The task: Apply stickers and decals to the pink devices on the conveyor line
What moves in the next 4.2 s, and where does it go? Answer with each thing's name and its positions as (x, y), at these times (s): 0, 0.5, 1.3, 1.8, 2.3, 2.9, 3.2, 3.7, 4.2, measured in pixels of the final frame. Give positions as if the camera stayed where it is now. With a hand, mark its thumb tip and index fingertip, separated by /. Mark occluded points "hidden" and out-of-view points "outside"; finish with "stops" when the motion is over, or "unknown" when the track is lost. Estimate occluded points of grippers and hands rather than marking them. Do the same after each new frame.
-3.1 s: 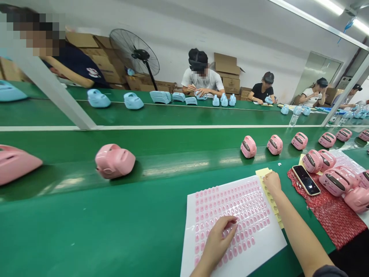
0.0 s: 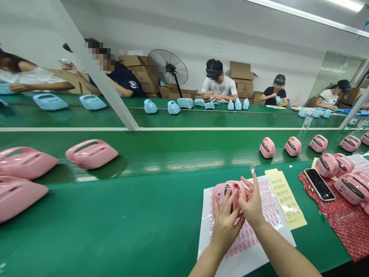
pink speaker with handle: (229, 195) (226, 218) (229, 207) (228, 206) (228, 205) (209, 208) (200, 207) (202, 206) (206, 208)
right hand: (238, 194)/(253, 171) (243, 192)/(252, 172) (241, 202)/(242, 205) (240, 201)/(241, 206) (257, 193)/(255, 195) (282, 178)/(280, 175) (243, 185)/(238, 178) (229, 187)/(229, 189) (216, 205)/(219, 209)

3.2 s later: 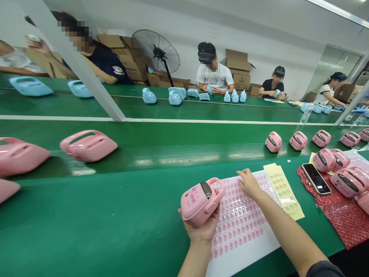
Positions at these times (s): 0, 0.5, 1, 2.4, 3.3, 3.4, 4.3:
pink speaker with handle: (201, 202) (204, 201) (209, 203) (225, 200) (235, 206) stops
left hand: (185, 205)/(195, 191) (183, 207)/(200, 190) (187, 210)/(207, 190) (232, 216)/(215, 189) (241, 223)/(231, 192) stops
right hand: (241, 179)/(236, 172) (229, 182)/(228, 184) (217, 200)/(219, 204) (237, 175)/(236, 178) (237, 198)/(239, 201) (237, 197)/(238, 201) (238, 205)/(230, 200)

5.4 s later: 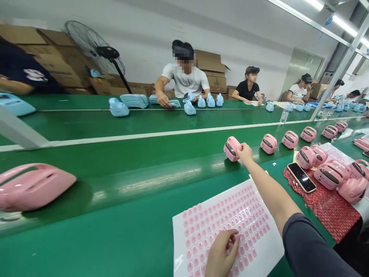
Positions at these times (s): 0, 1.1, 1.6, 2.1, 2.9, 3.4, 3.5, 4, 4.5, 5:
pink speaker with handle: (233, 149) (245, 149) stops
pink speaker with handle: (33, 187) (33, 187) (33, 187) (33, 187) (33, 187) (45, 188) (57, 184) (138, 204) (229, 252) outside
left hand: (238, 237)/(239, 236) (239, 238)/(242, 239) (239, 238)/(242, 241) (239, 238)/(242, 241) (122, 211)/(117, 210) (46, 184)/(40, 185) (59, 181)/(62, 182) (180, 205)/(178, 209) (186, 272)/(185, 250) (197, 264)/(210, 241)
right hand: (238, 151)/(237, 149) (268, 179)/(266, 181) (270, 177)/(267, 181) (269, 177)/(267, 180) (218, 213)/(218, 215) (218, 219)/(220, 204) (217, 219)/(220, 204) (224, 205)/(230, 189) (239, 218)/(237, 197) (239, 216)/(240, 198)

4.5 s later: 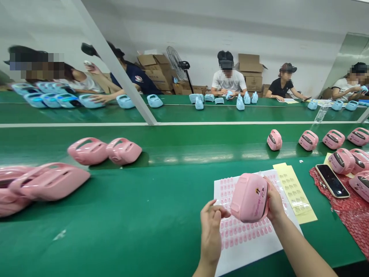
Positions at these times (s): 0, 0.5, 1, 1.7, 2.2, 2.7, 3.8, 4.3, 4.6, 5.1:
pink speaker with handle: (250, 198) (240, 216) (240, 207) (240, 206) (237, 205) (228, 197) (206, 195) (211, 195) (214, 196) (214, 197)
left hand: (221, 211)/(221, 199) (227, 211)/(236, 201) (230, 201)/(228, 190) (230, 201)/(225, 192) (229, 198)/(224, 193) (215, 191)/(222, 182) (190, 202)/(200, 184) (193, 203)/(206, 187) (195, 202)/(209, 188) (197, 203)/(213, 185)
right hand: (260, 193)/(260, 177) (260, 191)/(262, 178) (250, 201)/(250, 205) (248, 201)/(249, 207) (246, 210)/(238, 208) (290, 168)/(287, 171) (230, 180)/(228, 182) (220, 192)/(224, 194) (221, 191)/(224, 195) (227, 187)/(230, 187)

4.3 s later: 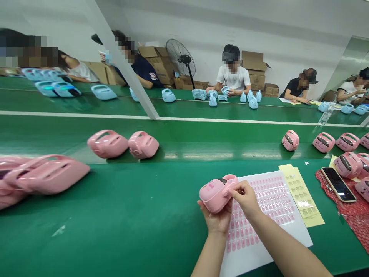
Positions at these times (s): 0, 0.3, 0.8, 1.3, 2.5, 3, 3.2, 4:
pink speaker with handle: (218, 194) (220, 194) (221, 195) (254, 202) (260, 206) (264, 211) (261, 199) (282, 144)
left hand: (199, 201)/(212, 185) (201, 200)/(216, 186) (204, 201)/(219, 184) (255, 222)/(241, 188) (260, 226)/(252, 193) (263, 236)/(251, 197) (254, 218)/(243, 189) (260, 214)/(264, 210)
right hand: (229, 191)/(232, 193) (229, 190)/(232, 194) (235, 186)/(238, 186) (265, 183)/(261, 177) (263, 198)/(256, 203) (260, 193)/(258, 187) (265, 181)/(267, 184) (290, 158)/(287, 157)

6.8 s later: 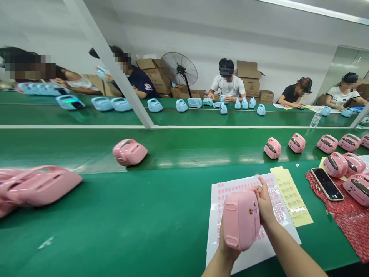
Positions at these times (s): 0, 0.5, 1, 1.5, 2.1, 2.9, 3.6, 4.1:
pink speaker with handle: (241, 219) (232, 206) (232, 203) (231, 201) (221, 203) (198, 206) (201, 203) (202, 203)
left hand: (233, 203)/(247, 195) (223, 198)/(226, 190) (227, 200)/(220, 192) (229, 200)/(219, 193) (209, 202)/(212, 192) (186, 206)/(194, 194) (182, 211)/(199, 193) (184, 212)/(200, 193)
right hand: (251, 192)/(258, 176) (256, 184)/(258, 177) (242, 199)/(243, 202) (243, 202)/(238, 205) (283, 176)/(281, 178) (222, 188)/(218, 188) (213, 196)/(217, 200) (213, 196)/(216, 198)

